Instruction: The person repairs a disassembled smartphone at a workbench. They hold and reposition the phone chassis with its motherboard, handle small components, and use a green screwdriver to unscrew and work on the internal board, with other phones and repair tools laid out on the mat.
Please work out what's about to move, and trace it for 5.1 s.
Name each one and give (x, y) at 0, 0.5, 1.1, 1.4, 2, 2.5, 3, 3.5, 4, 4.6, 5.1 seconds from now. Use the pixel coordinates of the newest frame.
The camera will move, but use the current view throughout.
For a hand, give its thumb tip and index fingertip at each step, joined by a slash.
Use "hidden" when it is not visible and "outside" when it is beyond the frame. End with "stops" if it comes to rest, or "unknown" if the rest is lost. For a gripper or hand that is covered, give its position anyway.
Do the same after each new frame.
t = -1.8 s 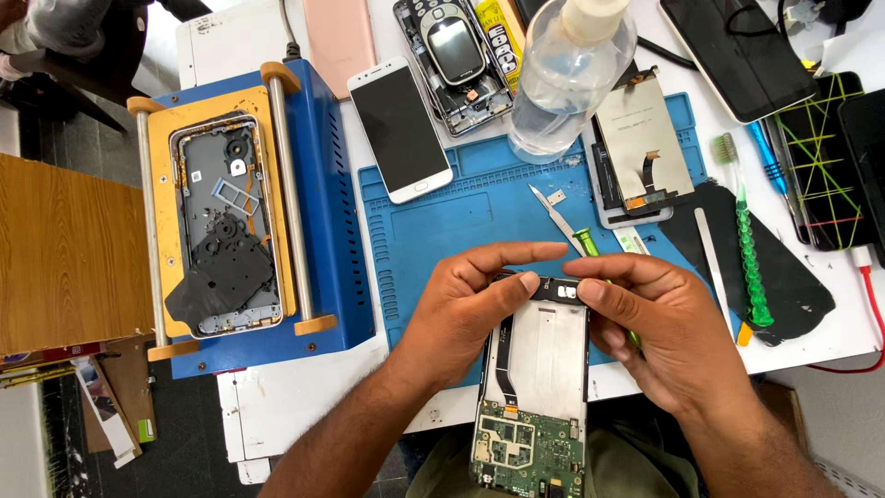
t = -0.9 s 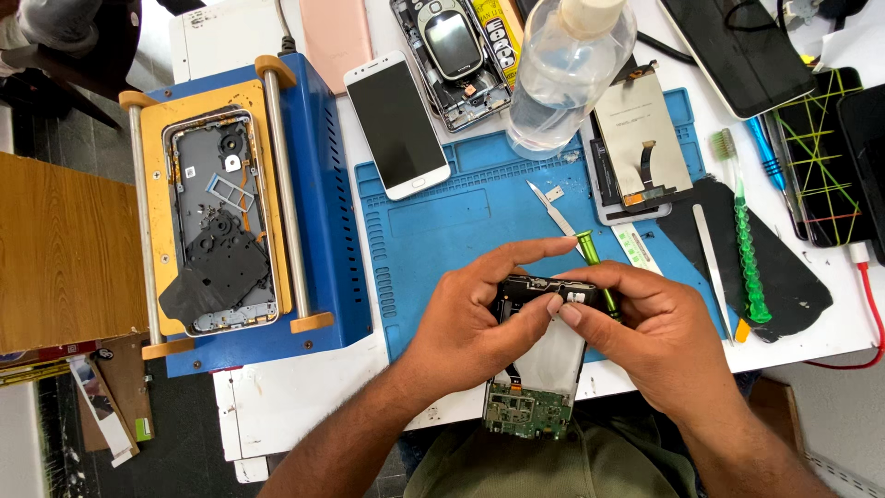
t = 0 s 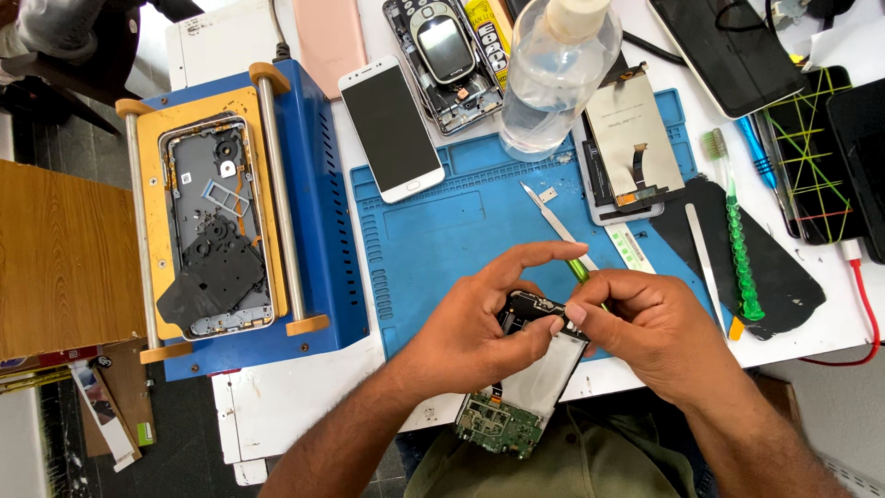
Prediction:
opened phone chassis with green motherboard: (521, 376) (520, 379) (533, 369) (536, 368) (548, 360) (550, 361) (549, 384) (544, 377) (546, 383) (530, 379) (529, 300)
green screwdriver: (592, 288) (582, 281) (622, 317) (632, 318) (637, 343) (646, 381) (647, 404) (642, 395) (644, 405) (601, 376) (661, 300)
left hand: (558, 326)/(575, 246) (559, 325)/(574, 242) (551, 293)/(577, 255) (554, 295)/(587, 274) (558, 364)/(561, 342) (557, 380)/(559, 363) (553, 411)/(550, 387) (548, 397)/(542, 380) (551, 401)/(544, 385) (536, 384)/(557, 357) (546, 279)/(546, 256)
right hand: (579, 310)/(574, 320) (579, 314)/(576, 328) (599, 326)/(578, 301) (606, 332)/(591, 304) (591, 402)/(593, 371) (580, 411)/(593, 386) (579, 416)/(590, 398) (571, 407)/(578, 384) (579, 415)/(578, 388) (579, 420)/(582, 404) (631, 318)/(620, 285)

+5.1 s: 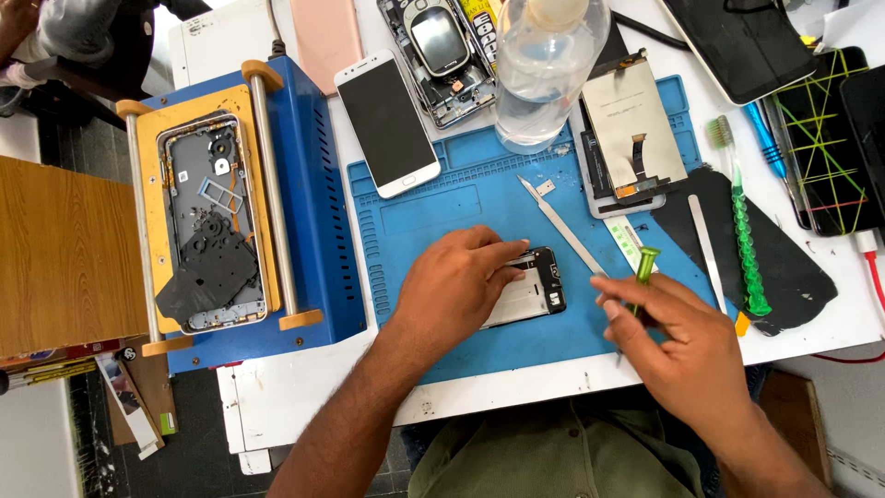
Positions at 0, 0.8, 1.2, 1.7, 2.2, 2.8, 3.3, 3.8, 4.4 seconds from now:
opened phone chassis with green motherboard: (509, 293) (502, 294) (502, 301) (449, 275) (449, 275) (449, 275) (449, 275) (449, 275) (491, 279)
green screwdriver: (637, 293) (667, 293) (610, 309) (603, 274) (632, 307) (615, 329) (626, 319) (617, 328) (623, 297)
left hand: (523, 273)/(524, 249) (544, 319)/(563, 315) (552, 323)/(564, 318) (499, 256)/(504, 267) (511, 269)/(522, 304) (513, 269)/(521, 303) (515, 271)/(526, 306) (519, 275)/(527, 305) (523, 272)/(511, 239)
right hand: (607, 312)/(598, 279) (648, 306)/(641, 266) (576, 355)/(577, 297) (574, 308)/(569, 248) (609, 315)/(775, 279) (594, 330)/(691, 286) (604, 329)/(713, 274) (600, 331)/(691, 285) (607, 301)/(686, 239)

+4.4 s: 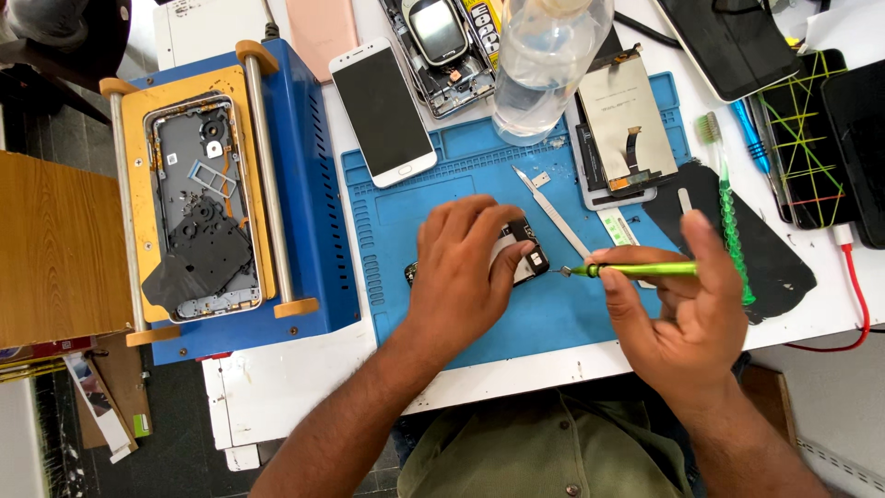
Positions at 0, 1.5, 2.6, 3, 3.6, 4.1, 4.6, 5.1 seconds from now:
opened phone chassis with green motherboard: (498, 257) (492, 263) (486, 262) (487, 262) (483, 260) (481, 259) stops
green screwdriver: (629, 270) (559, 262) (567, 264) (582, 253) (559, 268) (565, 264) (560, 230) (547, 231)
left hand: (529, 250)/(517, 218) (514, 257)/(514, 247) (513, 259)/(512, 244) (513, 258)/(513, 245) (512, 255)/(510, 243) (509, 256)/(507, 232) (505, 255)/(505, 216) (503, 251)/(504, 215)
right hand: (611, 276)/(692, 210) (540, 281)/(545, 235) (560, 270)/(572, 225) (569, 268)/(605, 210) (544, 283)/(557, 241) (561, 279)/(567, 231) (558, 244)/(568, 196) (538, 243)/(544, 200)

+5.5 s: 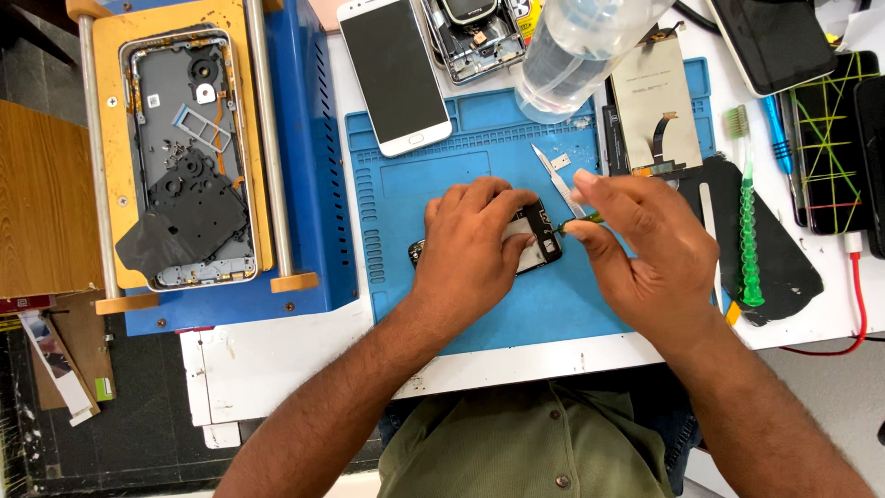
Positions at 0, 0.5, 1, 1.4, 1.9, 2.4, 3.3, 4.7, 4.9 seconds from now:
opened phone chassis with green motherboard: (501, 242) (504, 244) (507, 244) (506, 245) (507, 246) (508, 250) (525, 282) (533, 299) (533, 299)
green screwdriver: (589, 220) (591, 216) (594, 221) (586, 218) (591, 222) (580, 237) (706, 303) (719, 318) (721, 317)
left hand: (528, 243)/(533, 201) (528, 244)/(535, 204) (528, 243)/(535, 203) (528, 244)/(534, 205) (529, 244)/(536, 205) (533, 250)/(539, 219) (575, 317)/(585, 309) (588, 328)/(592, 321) (605, 334)/(600, 327)
right hand: (574, 227)/(588, 178) (568, 232)/(587, 167) (565, 230)/(587, 165) (575, 228)/(582, 171) (568, 235)/(583, 176) (569, 252)/(576, 199) (678, 309)/(795, 259) (683, 325)/(792, 271) (684, 325)/(791, 272)

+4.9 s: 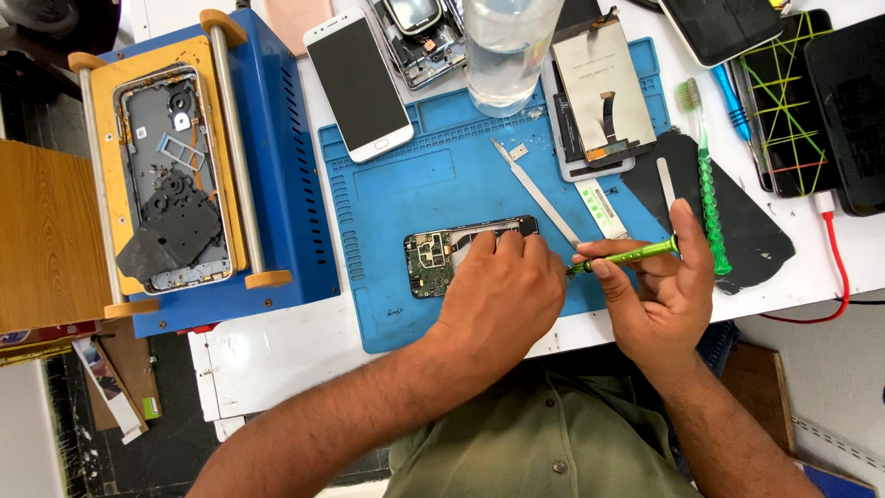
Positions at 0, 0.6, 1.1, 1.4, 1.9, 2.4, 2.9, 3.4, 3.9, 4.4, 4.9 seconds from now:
green screwdriver: (625, 256) (617, 266) (611, 266) (604, 261) (607, 261) (615, 265) (616, 269) stops
left hand: (530, 285)/(524, 279) (524, 298)/(521, 275) (491, 260)/(494, 253) (482, 238)/(480, 240) (518, 278)/(518, 272) (517, 290)/(516, 272) (526, 294)/(520, 288) (519, 298)/(525, 267) (514, 283)/(520, 263) (524, 278)/(537, 273) (532, 273)/(545, 270)
right hand: (600, 269)/(675, 204) (593, 278)/(665, 214) (591, 277)/(661, 213) (585, 273)/(650, 208) (590, 273)/(656, 207) (594, 278)/(661, 211) (596, 281)/(664, 215) (597, 278)/(665, 211) (597, 278)/(664, 212) (599, 277)/(669, 212) (605, 278)/(673, 211)

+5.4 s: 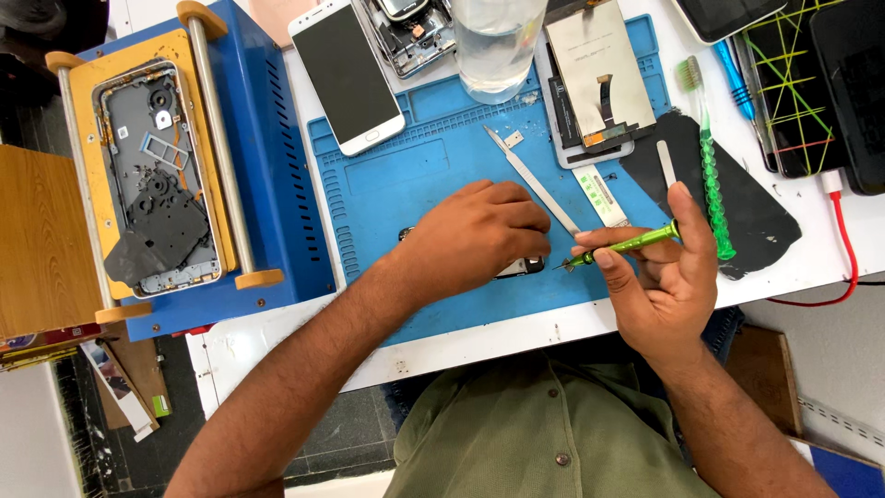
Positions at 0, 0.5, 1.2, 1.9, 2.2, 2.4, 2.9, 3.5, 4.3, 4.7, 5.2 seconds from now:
green screwdriver: (624, 245) (626, 247) (601, 209) (540, 236) (525, 244) (517, 244) (545, 201) (515, 197) (511, 195) (484, 188) (487, 189)
left hand: (524, 255)/(539, 252) (537, 256)/(547, 239) (475, 205)/(487, 217) (456, 216)/(473, 242) (454, 216)/(471, 242) (453, 215)/(471, 240) (480, 242)/(471, 204) (472, 309)/(474, 208) (474, 301)/(481, 212) (475, 299)/(482, 209) (477, 300)/(475, 208)
right hand: (606, 257)/(675, 185) (607, 259)/(677, 189) (575, 222)/(695, 154) (524, 241)/(605, 194) (510, 250)/(575, 207) (505, 250)/(562, 209) (536, 206)/(591, 151) (518, 204)/(527, 160) (487, 196)/(483, 140) (481, 189)/(474, 123) (478, 191)/(470, 124)

